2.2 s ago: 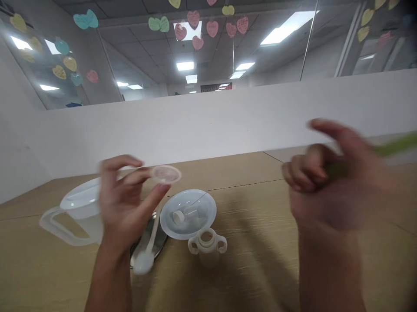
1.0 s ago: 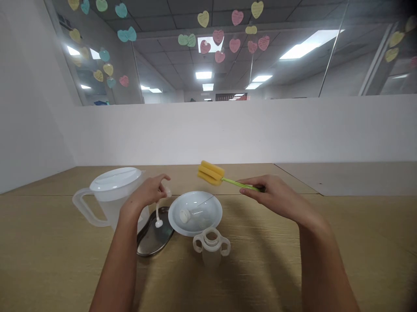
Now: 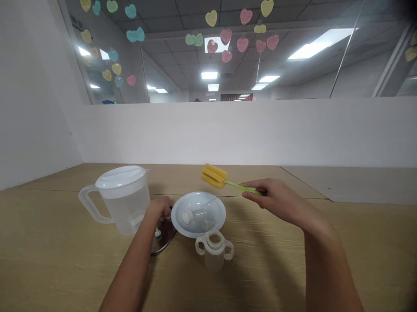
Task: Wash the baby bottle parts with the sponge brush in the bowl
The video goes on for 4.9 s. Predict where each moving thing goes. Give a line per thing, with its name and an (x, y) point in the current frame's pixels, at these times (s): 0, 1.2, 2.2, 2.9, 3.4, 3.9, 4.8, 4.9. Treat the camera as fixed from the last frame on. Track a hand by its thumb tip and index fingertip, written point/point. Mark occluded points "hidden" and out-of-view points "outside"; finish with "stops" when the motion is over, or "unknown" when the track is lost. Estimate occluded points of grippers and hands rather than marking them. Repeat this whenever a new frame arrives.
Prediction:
yellow sponge brush with green handle: (228, 182) (229, 194) (220, 183) (215, 186) (222, 181) (216, 179) (221, 183) (221, 183)
clear nipple with weighted straw: (162, 219) (168, 212) stops
clear plastic bottle cap: (200, 216) (195, 186) (199, 175) (197, 179) (191, 170) (185, 174) (162, 212) (163, 212)
left hand: (167, 220)/(169, 216) (201, 195)/(203, 181) (205, 178)/(206, 166) (200, 172)/(201, 173) (191, 176)/(196, 158) (193, 181)/(186, 155) (157, 217)/(167, 207) (158, 219)/(168, 208)
right hand: (245, 191)/(238, 189) (244, 199)/(239, 203) (233, 183)/(251, 205) (228, 190)/(234, 205) (234, 184)/(243, 199) (232, 185)/(243, 199) (233, 187)/(246, 202) (233, 187)/(246, 202)

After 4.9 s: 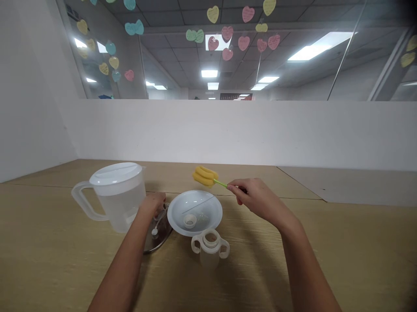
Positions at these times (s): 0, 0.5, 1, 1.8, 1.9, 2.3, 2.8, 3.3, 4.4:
yellow sponge brush with green handle: (218, 182) (219, 183) (218, 184) (220, 185) (220, 185) (220, 185) (221, 187) (229, 188) (222, 178)
small translucent silicone valve: (203, 218) (203, 218) (203, 218) (203, 218) (203, 218) (203, 218) (199, 200) (196, 185) (197, 171)
left hand: (153, 217)/(164, 206) (157, 220)/(164, 209) (160, 217)/(164, 206) (191, 224)/(196, 211) (189, 228)/(195, 214) (190, 232)/(196, 215) (202, 225)/(203, 210) (199, 190)/(198, 191) (195, 173)/(194, 170)
right hand: (230, 186)/(243, 201) (231, 186)/(240, 202) (231, 187)/(239, 202) (232, 187)/(232, 200) (232, 187)/(230, 199) (233, 188)/(228, 196) (233, 188)/(228, 194) (239, 190)/(237, 198) (232, 187)/(233, 198)

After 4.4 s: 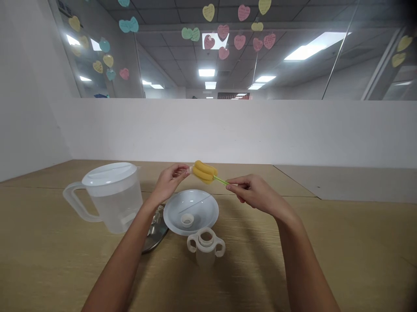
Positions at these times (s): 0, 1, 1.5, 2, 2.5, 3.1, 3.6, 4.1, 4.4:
small translucent silicone valve: (190, 170) (191, 170) (189, 174) (196, 180) (177, 169) hidden hidden hidden hidden
left hand: (190, 172)/(189, 169) (191, 172)/(189, 169) (189, 176)/(191, 173) (194, 179)/(197, 177) (177, 170)/(177, 168) (159, 203)/(162, 199) (161, 211)/(165, 209) (169, 204)/(173, 197) (188, 223)/(188, 215)
right hand: (227, 186)/(228, 197) (230, 185)/(227, 192) (229, 182)/(225, 189) (227, 185)/(224, 194) (226, 189)/(229, 202) (229, 188)/(228, 198) (230, 188)/(226, 194) stops

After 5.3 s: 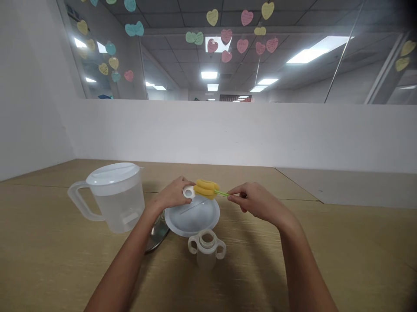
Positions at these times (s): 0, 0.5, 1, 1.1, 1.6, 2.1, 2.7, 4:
white screw collar ring: (189, 192) (190, 177) (198, 184) (200, 184) (203, 187) (196, 185) (191, 185) (190, 181)
left hand: (191, 201)/(197, 189) (194, 186)/(194, 162) (199, 177)/(200, 186) (202, 181)/(203, 184) (206, 201)/(205, 180) (198, 196)/(198, 178) (194, 196)/(195, 178) (192, 190)/(194, 161)
right hand: (231, 197)/(235, 211) (228, 195)/(222, 200) (231, 199)/(223, 199) (231, 197)/(225, 202) (227, 196)/(233, 213) (228, 200)/(220, 198) (229, 200)/(223, 204) (232, 192)/(227, 194)

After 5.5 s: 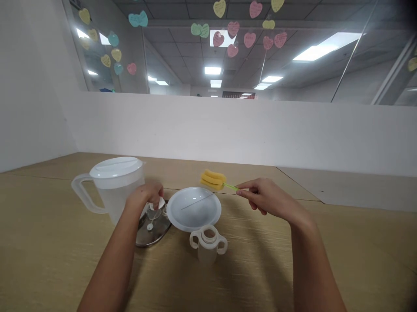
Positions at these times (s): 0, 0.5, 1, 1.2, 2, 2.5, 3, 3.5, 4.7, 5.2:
yellow sponge brush with green handle: (226, 185) (227, 183) (229, 183) (230, 183) (227, 195) (231, 183) (240, 179) (243, 172) (216, 183) (213, 184)
white screw collar ring: (158, 204) (158, 213) (158, 224) (159, 224) (160, 223) stops
baby bottle with two handles: (208, 244) (208, 244) (208, 244) (208, 244) (208, 244) (207, 241) (211, 247) (212, 210) (189, 176) (189, 174)
left hand: (155, 209)/(162, 199) (160, 216)/(158, 211) (162, 225)/(164, 218) unknown
right hand: (237, 192)/(237, 201) (239, 191)/(237, 197) (241, 190)/(238, 195) (240, 190)/(238, 196) (241, 203)/(234, 198) (247, 193)/(241, 188) (255, 190)/(250, 186) (257, 185)/(253, 180) (229, 195)/(222, 197) (225, 196)/(217, 201)

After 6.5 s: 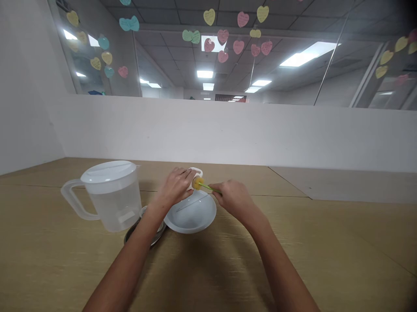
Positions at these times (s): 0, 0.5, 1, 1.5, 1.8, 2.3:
yellow sponge brush with green handle: (205, 186) (199, 181) (230, 164) (238, 160) (242, 160) (243, 163)
baby bottle with two handles: (190, 179) (183, 174) (181, 175) (189, 172) (187, 175) (205, 188)
left hand: (192, 189)/(199, 175) (184, 180)/(190, 166) (177, 181)/(188, 171) (187, 179)/(199, 178) (184, 181)/(195, 173) (209, 190)/(205, 167)
right hand: (216, 192)/(213, 195) (210, 190)/(212, 200) (242, 175)/(238, 172) (250, 171)/(247, 170) (254, 171)/(251, 169) (254, 172)/(251, 173)

